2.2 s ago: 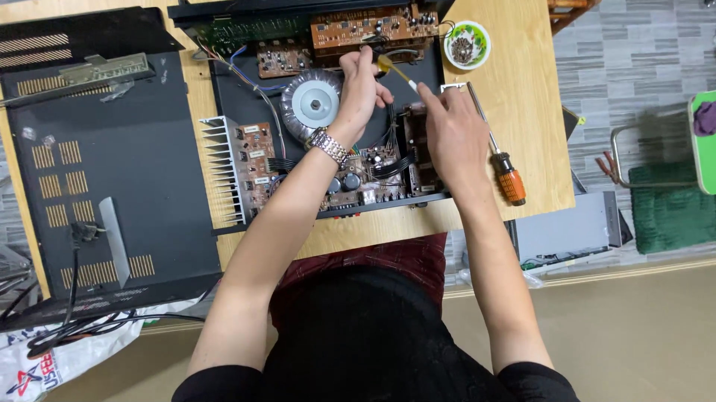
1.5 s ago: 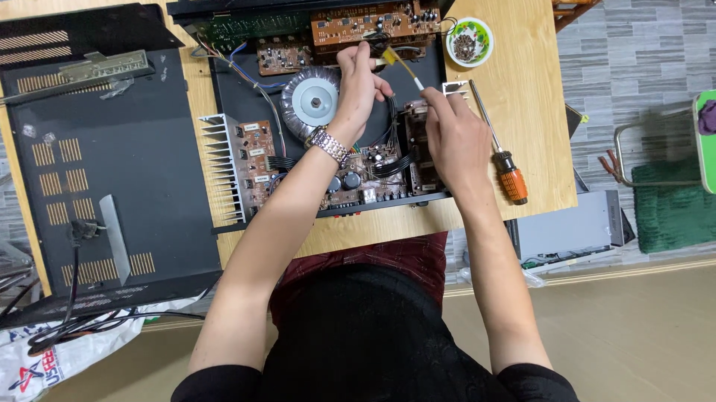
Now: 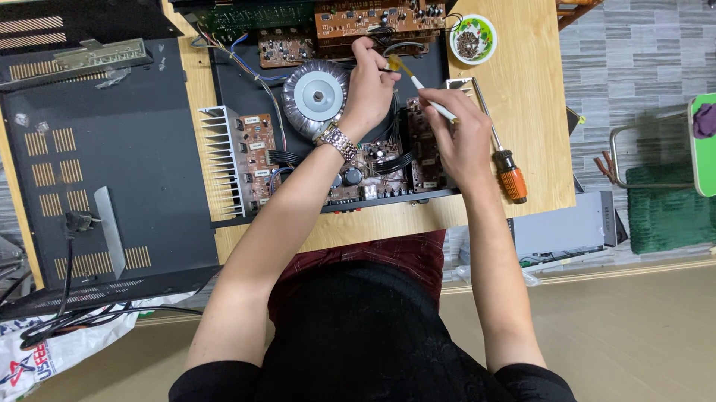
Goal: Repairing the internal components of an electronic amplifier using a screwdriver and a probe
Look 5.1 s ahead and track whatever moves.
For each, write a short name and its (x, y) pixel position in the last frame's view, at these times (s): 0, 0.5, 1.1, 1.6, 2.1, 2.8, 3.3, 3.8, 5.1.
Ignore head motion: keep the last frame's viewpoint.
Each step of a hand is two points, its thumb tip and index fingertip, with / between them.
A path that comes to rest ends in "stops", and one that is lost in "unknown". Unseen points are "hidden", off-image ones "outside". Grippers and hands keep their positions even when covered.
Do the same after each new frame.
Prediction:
white-handled brush with yellow bristles: (421, 88) (422, 86) (433, 81) (439, 86) (414, 47) (414, 50) (421, 49) (419, 56) (415, 54)
black cable with white connector: (387, 67) (385, 65) (383, 62) (373, 60) stops
left hand: (384, 75)/(379, 49) (385, 72)/(380, 49) (376, 72)/(375, 45) (361, 59)/(373, 57) (358, 64)/(368, 59) (361, 62)/(368, 59) (365, 62)/(370, 60) (367, 57)/(370, 58) (369, 58)/(372, 55)
right hand: (430, 105)/(420, 96) (434, 103)/(424, 94) (441, 97)/(433, 87) (452, 88)/(447, 84) (402, 49)/(404, 45) (434, 34)/(418, 44) (450, 27)/(430, 41) (437, 34)/(429, 45) (439, 37)/(420, 45)

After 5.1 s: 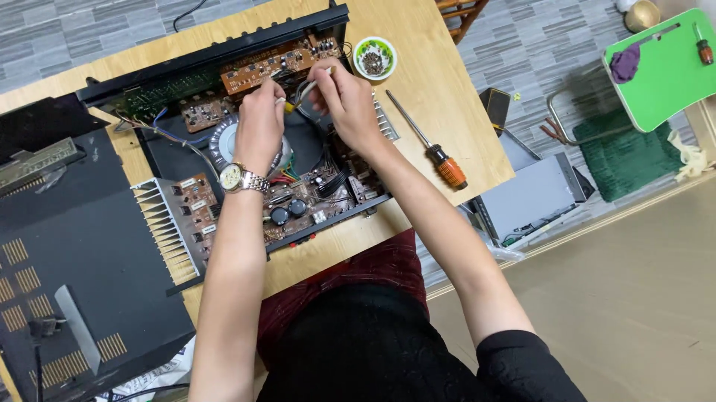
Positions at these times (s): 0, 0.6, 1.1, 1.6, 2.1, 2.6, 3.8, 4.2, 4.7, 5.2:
right hand: (320, 71)/(309, 80) (306, 76)/(304, 86) (314, 74)/(311, 84) (320, 71)/(313, 83) (316, 74)/(310, 84) (327, 72)/(319, 79) (311, 89)/(307, 97) (312, 90)/(309, 98) (315, 89)/(310, 98) (320, 78)/(315, 83)

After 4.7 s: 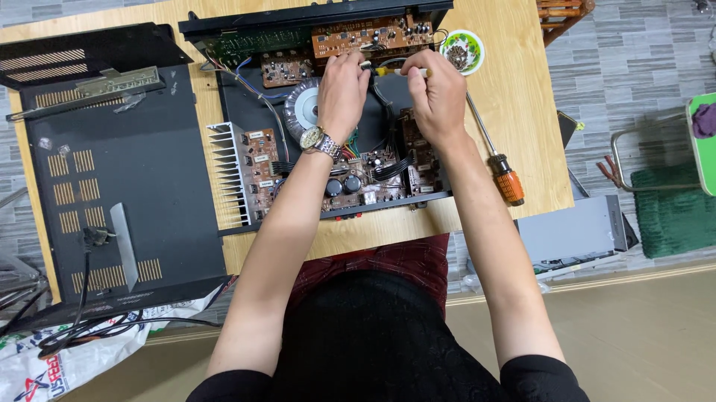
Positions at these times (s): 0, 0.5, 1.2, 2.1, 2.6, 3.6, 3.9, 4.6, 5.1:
white-handled brush with yellow bristles: (402, 71) (409, 65) (409, 61) (411, 58) (413, 59) (406, 63) (402, 61) (409, 67) (421, 63)
left hand: (367, 71)/(364, 61) (375, 76)/(368, 69) (369, 79)/(367, 70) (363, 62)/(362, 59) (364, 65)/(365, 64) (364, 68)/(367, 66) (366, 68)/(368, 63) (354, 74)/(372, 59) (346, 75)/(369, 55)
right hand: (416, 66)/(404, 75) (422, 56)/(413, 61) (422, 56)/(415, 54) (435, 44)/(423, 49) (439, 44)/(424, 51) (415, 54)/(410, 56) (416, 54)/(410, 56) (437, 55)/(421, 57) (453, 53)/(436, 55)

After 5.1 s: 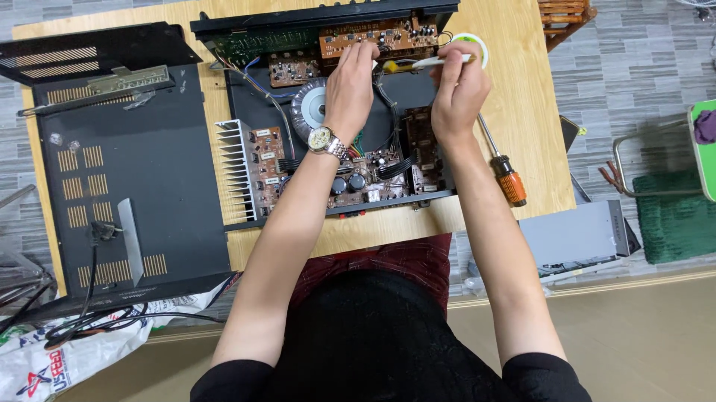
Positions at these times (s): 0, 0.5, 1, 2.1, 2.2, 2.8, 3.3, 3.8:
white-handled brush with yellow bristles: (427, 63) (412, 59) (411, 57) (418, 50) (417, 51) (430, 46) (433, 45) (450, 32)
left hand: (352, 75)/(375, 56) (368, 73)/(379, 66) (354, 76)/(378, 68) (355, 74)/(377, 66) (355, 73)/(377, 65) (364, 69)/(381, 56) (365, 59)/(373, 46) (371, 63)/(365, 45)
right hand: (458, 53)/(441, 55) (430, 54)/(417, 54) (428, 47)/(423, 56) (440, 24)/(433, 37) (441, 24)/(434, 38) (464, 14)/(443, 41) (476, 14)/(449, 40) (502, 21)/(474, 29)

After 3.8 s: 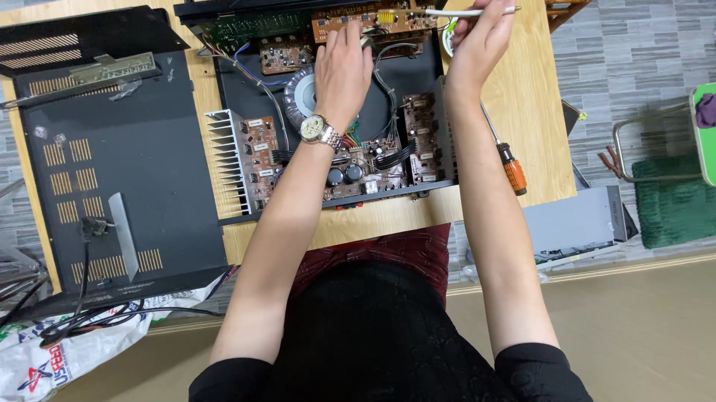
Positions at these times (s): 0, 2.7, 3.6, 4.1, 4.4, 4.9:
white-handled brush with yellow bristles: (450, 13) (427, 231) outside outside (402, 1) (399, 12)
left hand: (367, 48)/(360, 28) (363, 46)/(369, 23) (368, 42)/(378, 34) (369, 36)/(375, 28) (371, 38)/(375, 31) (371, 36)/(372, 25)
right hand: (505, 1)/(475, 10) (406, 288)/(403, 262) outside outside outside outside

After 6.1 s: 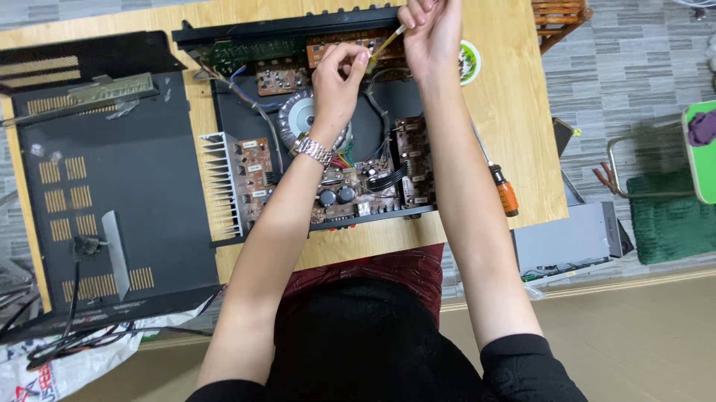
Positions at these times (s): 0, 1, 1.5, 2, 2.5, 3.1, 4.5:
white-handled brush with yellow bristles: (398, 31) (402, 23) (401, 24) (401, 24) (402, 23) (401, 24) (404, 17)
left hand: (364, 53)/(371, 57) (361, 50)/(369, 53) (362, 50)/(369, 55) (361, 51)/(370, 54) (361, 51)/(370, 55) (362, 52)/(370, 54) (379, 61)/(372, 58)

